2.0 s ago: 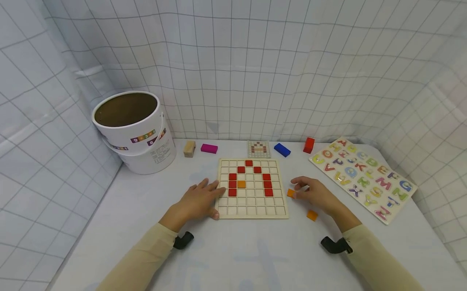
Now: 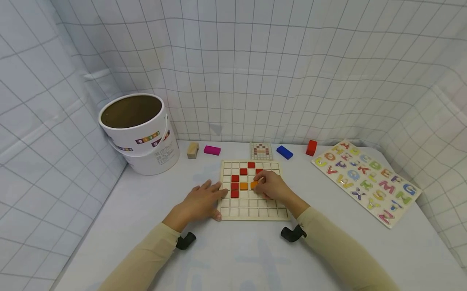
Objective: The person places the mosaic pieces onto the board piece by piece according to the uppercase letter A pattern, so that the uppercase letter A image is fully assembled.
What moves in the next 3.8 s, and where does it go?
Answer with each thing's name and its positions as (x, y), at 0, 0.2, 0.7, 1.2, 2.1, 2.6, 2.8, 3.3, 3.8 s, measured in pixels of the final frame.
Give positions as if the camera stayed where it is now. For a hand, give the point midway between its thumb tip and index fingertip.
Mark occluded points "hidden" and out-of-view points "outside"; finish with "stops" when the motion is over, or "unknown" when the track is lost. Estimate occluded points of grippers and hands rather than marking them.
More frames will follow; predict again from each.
orange mosaic tile: (314, 217) (314, 217) (314, 217) (314, 217) (315, 199) (274, 182) (265, 185) (261, 186) (261, 186)
right hand: (246, 185) (244, 185) (274, 184) (304, 212) (299, 198) (265, 182) (256, 184) stops

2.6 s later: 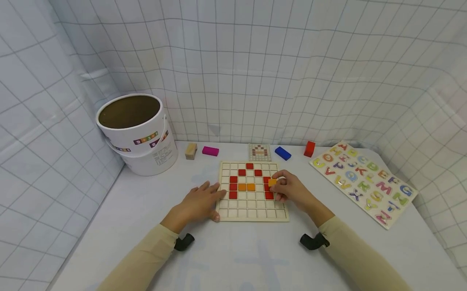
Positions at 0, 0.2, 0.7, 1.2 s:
orange mosaic tile: (272, 183) (263, 186) (260, 187) (259, 186)
right hand: (263, 183) (255, 185) stops

